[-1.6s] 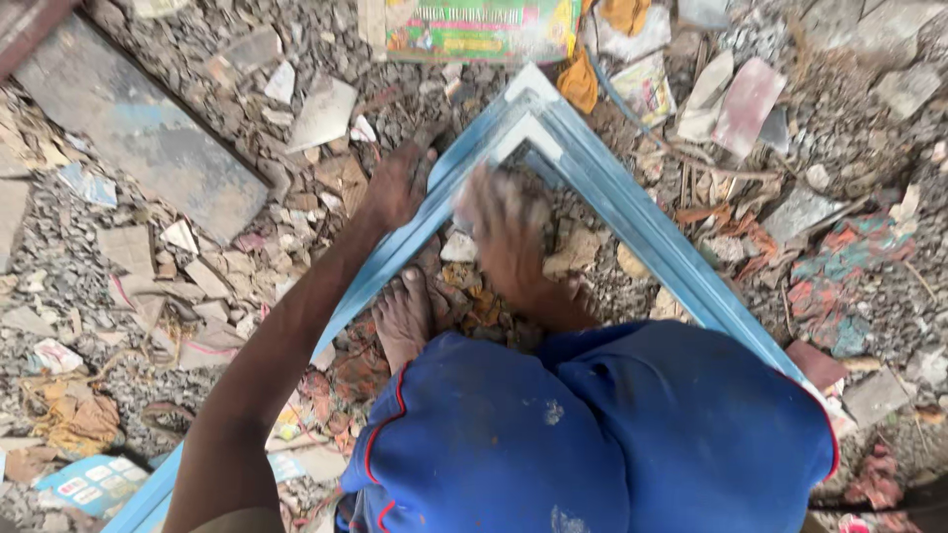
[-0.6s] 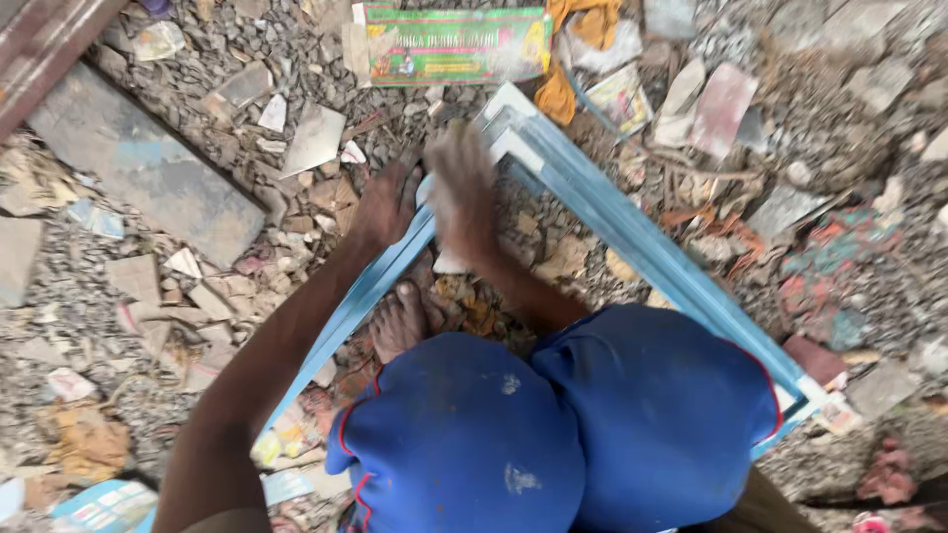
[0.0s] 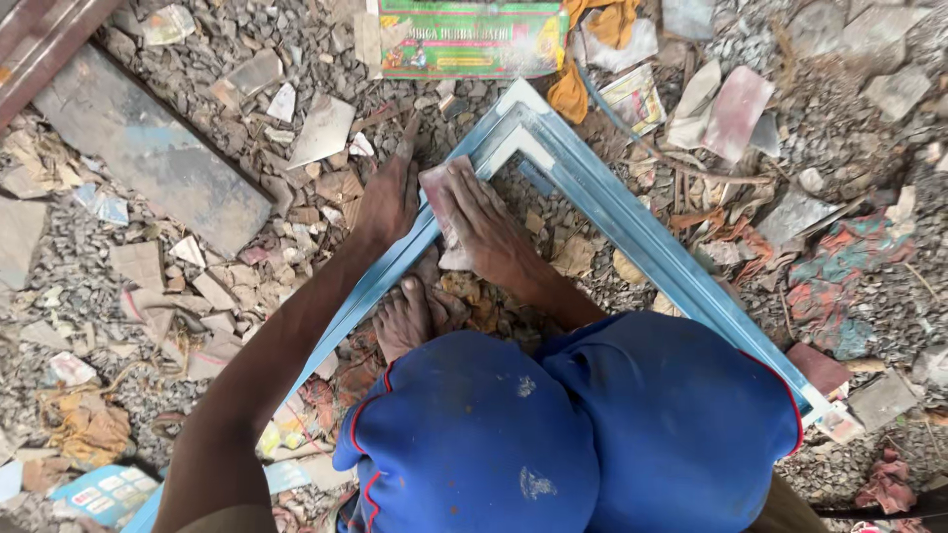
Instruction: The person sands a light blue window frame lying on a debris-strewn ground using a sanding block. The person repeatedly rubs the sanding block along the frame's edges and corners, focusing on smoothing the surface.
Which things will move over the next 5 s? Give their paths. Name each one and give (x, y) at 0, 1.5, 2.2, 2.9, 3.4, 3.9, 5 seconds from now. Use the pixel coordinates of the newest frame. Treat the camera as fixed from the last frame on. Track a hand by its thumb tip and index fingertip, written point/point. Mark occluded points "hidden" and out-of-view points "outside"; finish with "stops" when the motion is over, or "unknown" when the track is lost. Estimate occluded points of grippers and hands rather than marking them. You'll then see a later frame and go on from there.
reddish sandpaper piece: (443, 190) (512, 129) (589, 349) (634, 378) stops
grey and white sandpaper piece: hidden hidden hidden (574, 341) (604, 345) (698, 439) (727, 439)
left hand: (412, 171)/(417, 144) (395, 158)/(399, 133) (317, 119)/(288, 100) (554, 301)/(558, 287) (592, 360)/(597, 341) (610, 369)/(621, 356) (719, 343)/(750, 332)
right hand: (453, 241)/(440, 189) (500, 184)/(514, 140) (605, 384)/(593, 365) (579, 344)/(578, 334) (609, 347)/(605, 329) (709, 433)/(700, 423) (731, 433)/(713, 422)

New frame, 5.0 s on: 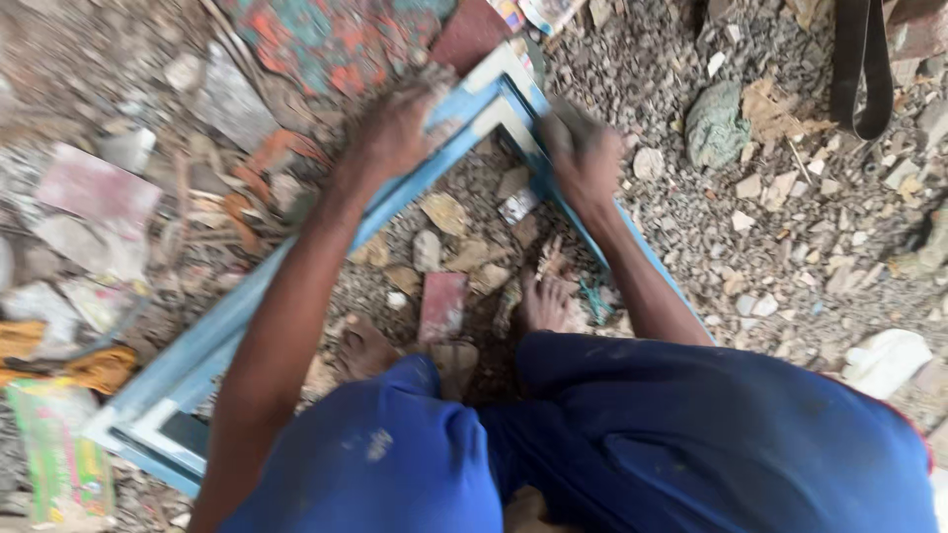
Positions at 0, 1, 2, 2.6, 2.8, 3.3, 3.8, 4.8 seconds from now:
grey and white sandpaper piece: (575, 133) (588, 120) (566, 130) (569, 145) (582, 166) (587, 154) (579, 138) (542, 173)
left hand: (457, 119)/(451, 70) (352, 350)/(349, 348) unknown
right hand: (565, 133)/(555, 141) (578, 131)/(578, 124) (562, 128)/(573, 123) (562, 145)/(553, 152) (564, 149)/(561, 159) (586, 153)/(582, 151) (576, 147)/(568, 144) (546, 188)/(542, 164)

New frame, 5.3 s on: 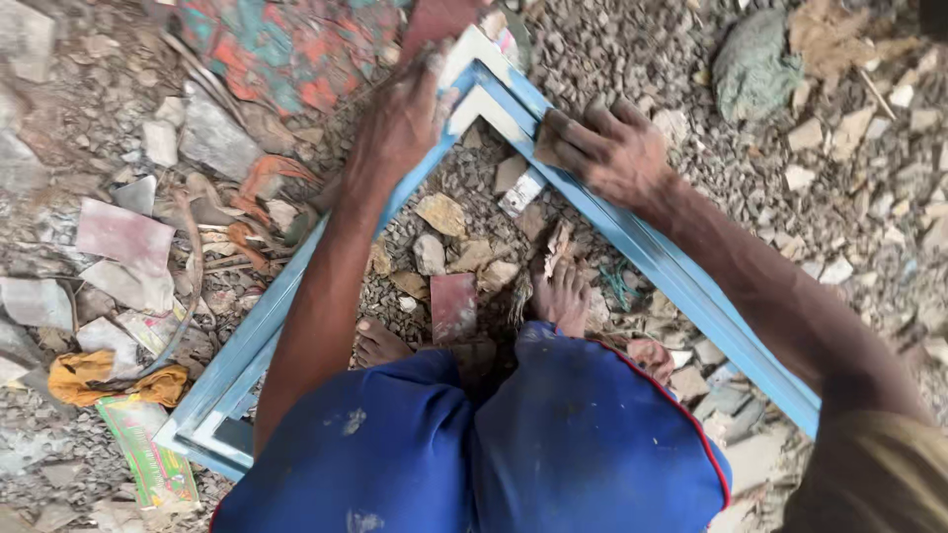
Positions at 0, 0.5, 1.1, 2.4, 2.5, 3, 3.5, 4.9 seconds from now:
grey and white sandpaper piece: (555, 141) (552, 134) (538, 129) (574, 189) (619, 242) (597, 221) (518, 132) (613, 194)
left hand: (441, 96)/(438, 42) (439, 90)/(434, 43) (443, 94)/(428, 48) (423, 128)/(407, 76) (423, 129)/(411, 79) (415, 132)/(404, 85) (413, 135)/(401, 88) (416, 113)/(405, 69)
right hand: (565, 133)/(543, 124) (564, 123)/(543, 120) (537, 149)/(532, 125) (598, 196)/(553, 176) (641, 239)/(588, 218) (609, 235)/(584, 209) (529, 155)/(512, 136) (593, 193)/(571, 177)

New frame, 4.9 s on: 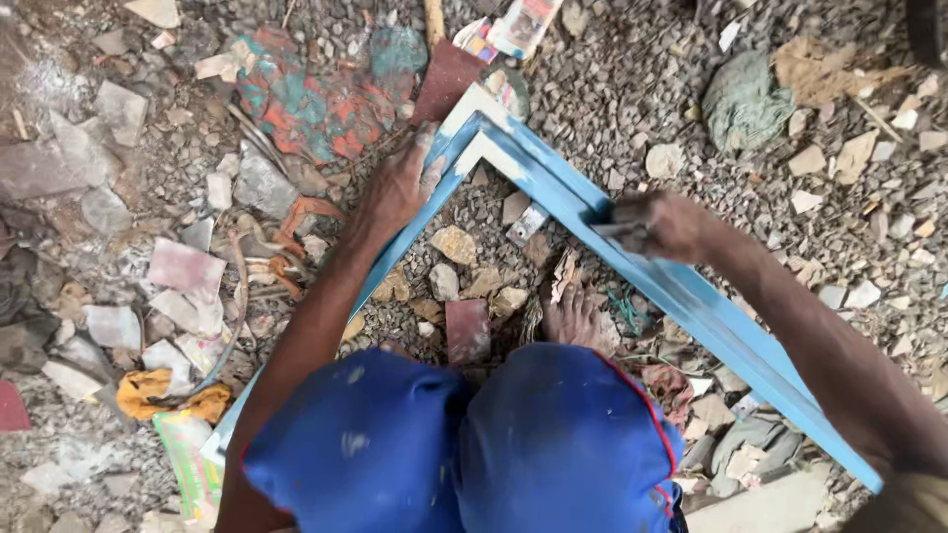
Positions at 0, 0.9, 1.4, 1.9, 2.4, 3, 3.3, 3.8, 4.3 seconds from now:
grey and white sandpaper piece: (625, 225) (532, 97) (523, 98) (538, 134) (538, 109) (520, 87) (513, 113) (533, 132) (389, 205)
left hand: (439, 158)/(429, 121) (448, 164)/(446, 119) (451, 159)/(443, 120) (454, 159)/(443, 120) (455, 153)/(445, 115) (451, 139)/(445, 98) (452, 146)/(444, 105) (458, 155)/(445, 121) (348, 169)/(330, 132)
right hand: (605, 225)/(584, 211) (534, 129)/(550, 119) (530, 128)/(541, 118) (523, 128)/(522, 125) (521, 118)/(528, 101) (532, 101)/(519, 115) (519, 125)/(521, 124) (519, 131)/(517, 118) (408, 205)/(396, 181)

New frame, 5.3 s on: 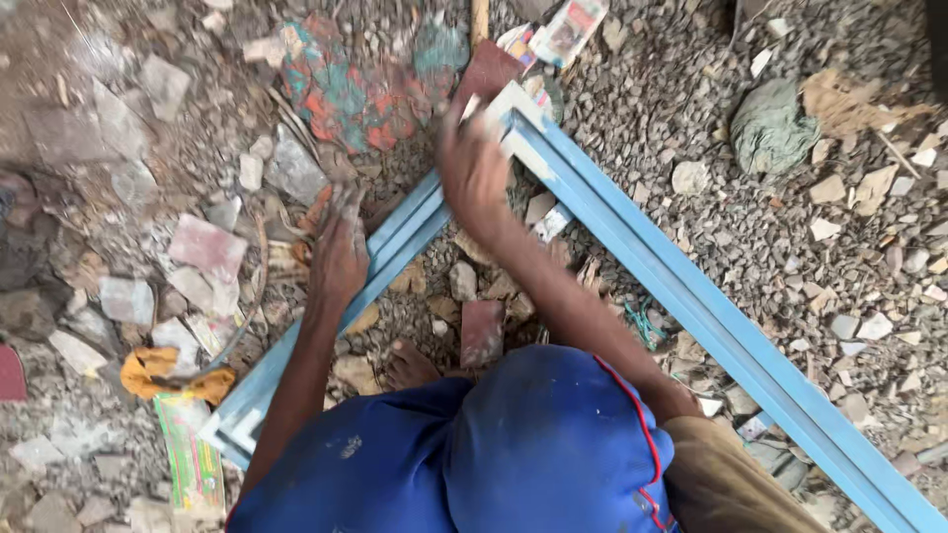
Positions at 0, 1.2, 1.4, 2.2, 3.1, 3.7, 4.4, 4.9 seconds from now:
grey and white sandpaper piece: (474, 118) (515, 112) (362, 209) outside outside (874, 102) (587, 245) (651, 217)
left hand: (357, 226)/(356, 188) (356, 217)/(339, 178) (347, 226)/(318, 190) (383, 231)/(359, 185) (434, 243)/(373, 187) (457, 191)/(462, 150) (452, 181)/(457, 144) (357, 270)/(370, 242)
right hand: (463, 143)/(462, 112) (497, 144)/(488, 109) (420, 201)/(409, 195) (561, 30)/(575, 26) (480, 115)/(486, 112) (861, 85)/(840, 99) (593, 242)/(600, 238) (666, 193)/(652, 186)

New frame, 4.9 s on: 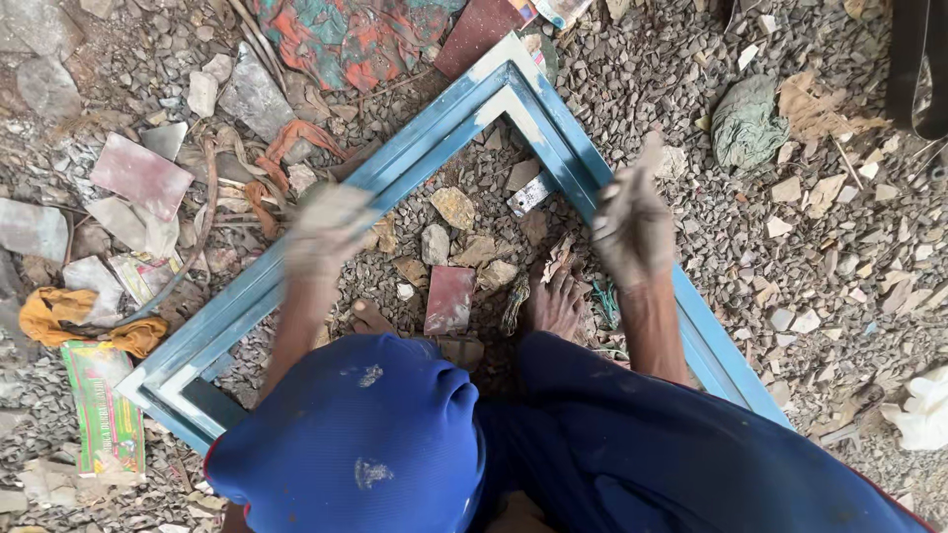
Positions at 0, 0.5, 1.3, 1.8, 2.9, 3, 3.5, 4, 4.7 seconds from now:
grey and white sandpaper piece: (625, 200) (565, 164) (509, 137) (490, 115) (474, 138) (482, 132) (382, 182) (486, 89) (484, 98)
left hand: (317, 223)/(333, 196) (431, 194)/(400, 101) (441, 166)/(413, 104) (347, 93)/(369, 95) (327, 132)/(350, 110) (396, 192)/(399, 156) (388, 188)/(391, 173) (469, 111)/(476, 97) (459, 110)/(463, 116)
right hand: (642, 177)/(630, 168) (559, 163)/(563, 162) (515, 154)/(528, 150) (462, 148)/(469, 127) (477, 152)/(475, 140) (485, 145)/(471, 140) (561, 161)/(565, 155) (596, 186)/(619, 179) (595, 191)/(613, 184)

